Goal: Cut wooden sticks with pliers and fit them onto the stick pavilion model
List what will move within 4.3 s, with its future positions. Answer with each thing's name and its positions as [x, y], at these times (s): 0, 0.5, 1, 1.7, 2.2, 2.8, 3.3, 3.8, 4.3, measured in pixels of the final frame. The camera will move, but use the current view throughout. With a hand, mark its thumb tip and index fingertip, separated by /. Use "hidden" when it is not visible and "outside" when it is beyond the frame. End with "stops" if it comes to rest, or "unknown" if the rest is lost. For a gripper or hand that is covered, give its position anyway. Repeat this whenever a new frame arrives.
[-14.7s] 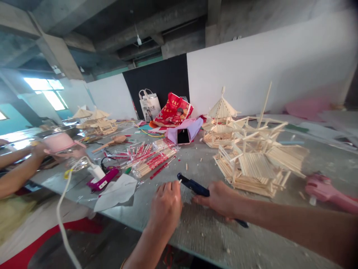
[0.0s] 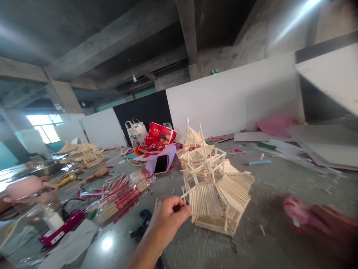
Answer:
left hand: [192, 206]/[187, 217] [192, 204]/[186, 218] [190, 204]/[187, 218] [191, 207]/[187, 219] [191, 207]/[187, 219] [191, 207]/[188, 219] [180, 225]/[179, 226] [168, 233]/[176, 224] [175, 203]/[192, 194]

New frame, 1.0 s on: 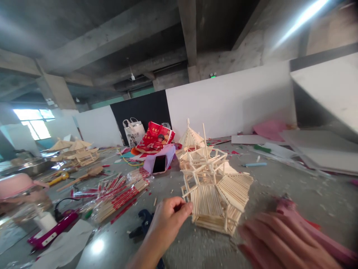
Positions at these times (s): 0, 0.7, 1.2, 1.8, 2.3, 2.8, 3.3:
left hand: [192, 203]/[189, 218] [194, 206]/[189, 219] [193, 207]/[189, 218] [194, 207]/[190, 219] [183, 225]/[182, 225] [172, 232]/[179, 223] [178, 203]/[194, 193]

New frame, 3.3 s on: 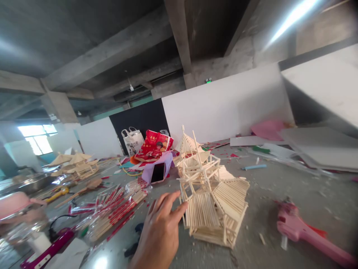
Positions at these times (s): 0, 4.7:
dark blue cutting pliers: [138, 233] [125, 266]
unfinished stick pavilion model: [211, 200] [206, 207]
left hand: [171, 215]/[189, 204] [115, 240]/[117, 246]
right hand: [285, 219]/[283, 236] outside

